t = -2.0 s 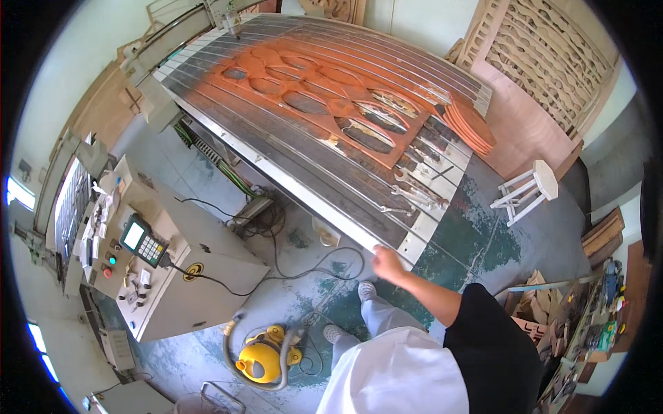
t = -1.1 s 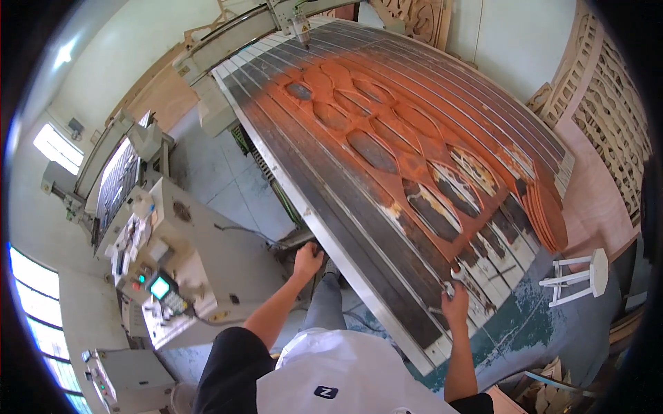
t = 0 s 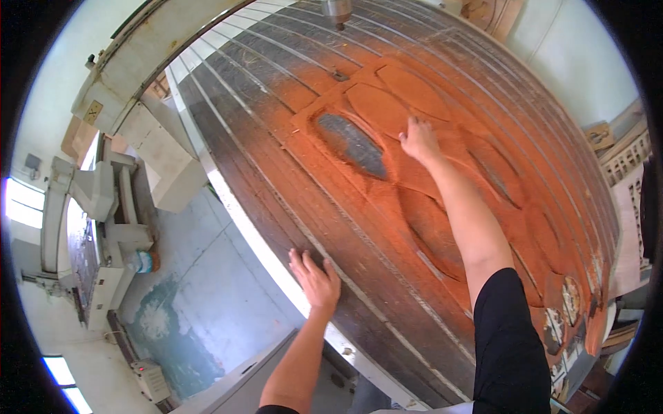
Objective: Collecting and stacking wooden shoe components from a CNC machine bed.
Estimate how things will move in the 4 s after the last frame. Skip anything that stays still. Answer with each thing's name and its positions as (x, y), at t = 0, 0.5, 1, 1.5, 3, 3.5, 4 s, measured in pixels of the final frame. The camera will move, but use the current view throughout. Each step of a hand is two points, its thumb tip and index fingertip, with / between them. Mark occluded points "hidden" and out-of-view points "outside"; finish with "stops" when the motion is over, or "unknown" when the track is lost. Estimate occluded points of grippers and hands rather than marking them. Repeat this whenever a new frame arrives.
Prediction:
leaf-shaped wooden piece with a dark face: (380, 109) (379, 112) (358, 119) (375, 140) (375, 140) (375, 140) hidden
leaf-shaped wooden piece with a dark face: (412, 91) (412, 91) (412, 91) (410, 91) (393, 93) (392, 87) (358, 128)
right hand: (403, 134)/(412, 123) (399, 119)/(416, 113) (383, 134)/(381, 127) (423, 118)/(434, 112) (403, 116)/(407, 94) (388, 114)/(401, 90) (371, 161)/(377, 125)

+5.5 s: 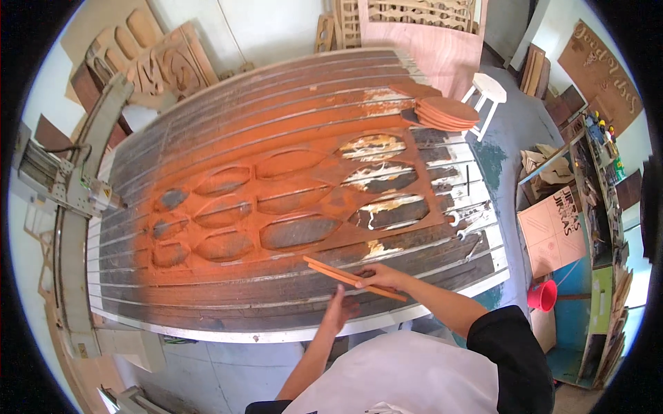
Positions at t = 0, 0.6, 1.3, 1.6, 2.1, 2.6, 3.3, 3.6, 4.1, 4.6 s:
leaf-shaped wooden piece with a dark face: (350, 283) (378, 285) (438, 270) (490, 237) (510, 183) (485, 118) hidden hidden hidden hidden
leaf-shaped wooden piece with a dark face: (354, 277) (411, 273) (460, 248) (502, 228) (519, 177) (492, 111) (471, 94) (465, 107) (438, 103) (460, 107)
left hand: (336, 285)/(342, 288) (372, 286)/(379, 277) (437, 273)/(437, 253) (497, 244)/(490, 232) (521, 189)/(506, 183) (506, 125)/(485, 121) (476, 122)/(467, 124) (470, 128)/(463, 140) (451, 129)/(442, 138) (455, 122)/(444, 126)
right hand: (356, 285)/(356, 274) (420, 279)/(410, 277) (478, 258)/(463, 259) (522, 249)/(509, 232) (538, 200)/(525, 183) (515, 137)/(497, 118) (478, 89)/(464, 76) (470, 94)/(457, 85) (457, 112)/(439, 89) (456, 84)/(448, 89)

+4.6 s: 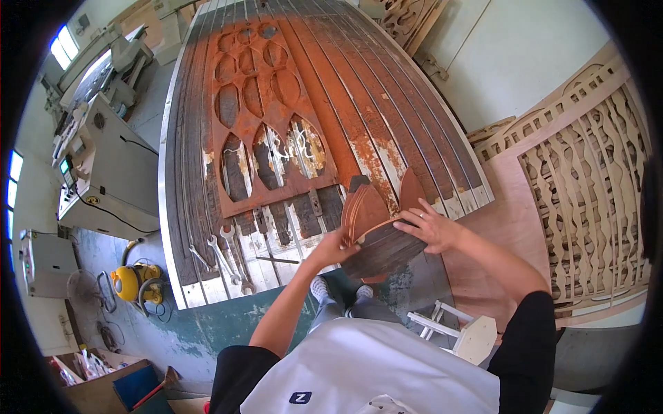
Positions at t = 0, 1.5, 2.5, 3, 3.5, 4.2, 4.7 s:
leaf-shaped wooden piece with a dark face: (383, 252) (348, 238) (334, 240) (295, 266) (286, 286) (270, 287) (261, 287)
stack of leaf-shaped wooden pieces: (366, 219) (359, 231) (363, 222) (360, 232) (356, 232) (371, 234) (370, 230)
left hand: (356, 244)/(350, 230) (352, 244)/(330, 242) (327, 246)/(316, 242) (295, 270)/(292, 265) (282, 291)/(280, 284) (262, 292)/(266, 285) (252, 291)/(257, 284)
right hand: (426, 247)/(396, 218) (359, 253)/(369, 240) (351, 259)/(362, 236) (368, 229)/(379, 212) (368, 230)/(369, 226) (399, 223)/(394, 222) (383, 211)/(381, 210)

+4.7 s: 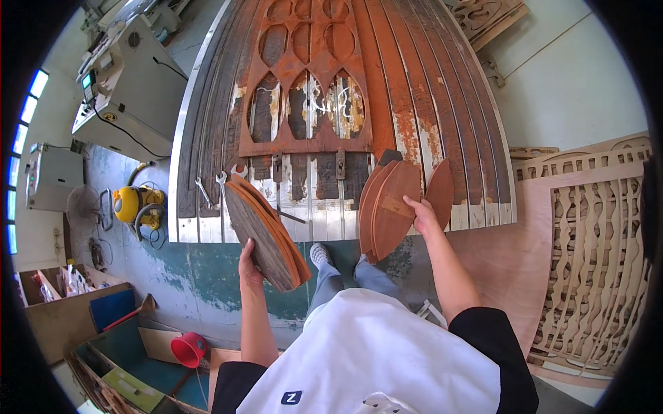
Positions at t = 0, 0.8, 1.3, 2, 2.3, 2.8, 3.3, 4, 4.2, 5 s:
leaf-shaped wooden piece with a dark face: (259, 237) (249, 261) (337, 215) (404, 200) (386, 208) (380, 211) (367, 208) (329, 197) hidden hidden
stack of leaf-shaped wooden pieces: (388, 210) (389, 215) (387, 215) (388, 218) (384, 214) (382, 213) (378, 206) (353, 204) (346, 201) (342, 198)
left hand: (249, 239)/(256, 233) (239, 263)/(246, 256) (331, 213)/(328, 207) (375, 205)/(376, 186) (374, 207)/(356, 196) (377, 213)/(349, 205) (361, 213)/(339, 201) (354, 221)/(320, 197) (348, 220)/(312, 192) (348, 229)/(310, 186)
right hand: (407, 195)/(405, 193) (406, 198)/(403, 195) (399, 204)/(406, 201) (411, 202)/(415, 190) (394, 213)/(412, 197) (403, 211)/(393, 211) (389, 206)/(394, 201) (359, 215)/(379, 197) (353, 216)/(371, 196) (369, 199)/(378, 195)

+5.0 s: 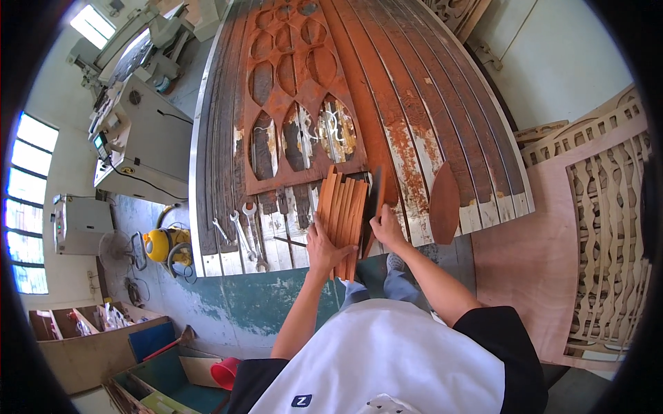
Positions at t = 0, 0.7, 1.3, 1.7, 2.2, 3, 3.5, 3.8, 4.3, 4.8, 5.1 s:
left hand: (354, 248)/(312, 214) (355, 249)/(312, 214) (353, 249)/(315, 215) (353, 249)/(315, 215) (342, 238)/(317, 213) (335, 238)/(322, 218) (336, 239)/(330, 220) (340, 240)/(334, 220) stops
right hand: (373, 216)/(382, 211) (357, 236)/(370, 232) (363, 234)/(377, 228) (376, 232)/(376, 205) (371, 243)/(349, 220) (366, 237)/(354, 220) stops

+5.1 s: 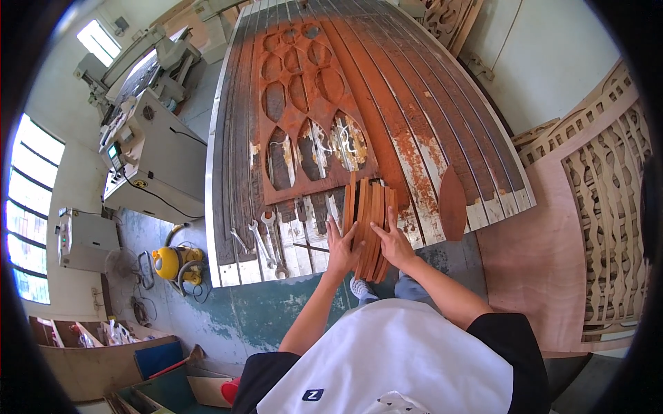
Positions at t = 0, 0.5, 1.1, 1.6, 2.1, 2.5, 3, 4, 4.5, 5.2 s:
leaf-shaped wooden piece with a dark face: hidden hidden hidden (350, 224) (355, 222) (362, 224) (365, 214) (377, 218) (391, 178) (267, 371)
stack of leaf-shaped wooden pieces: (369, 228) (367, 227) (368, 227) (372, 231) (377, 228) (379, 227) (384, 225) (391, 223) (396, 194) (283, 374)
left hand: (362, 243)/(356, 223) (373, 247)/(341, 221) (378, 242)/(337, 221) (367, 233)/(341, 225) (387, 228)/(350, 218) (396, 220)/(358, 211) (389, 219)/(359, 212) (366, 228)/(379, 223) (391, 190)/(368, 182) (283, 391)/(264, 381)
right hand: (385, 239)/(374, 224) (386, 233)/(398, 209) (377, 225)/(390, 213) (389, 225)/(389, 216) (397, 221)/(395, 218) (392, 207)/(398, 206) (377, 207)/(393, 197) (386, 194)/(386, 194) (403, 150)/(390, 162) (240, 351)/(244, 354)

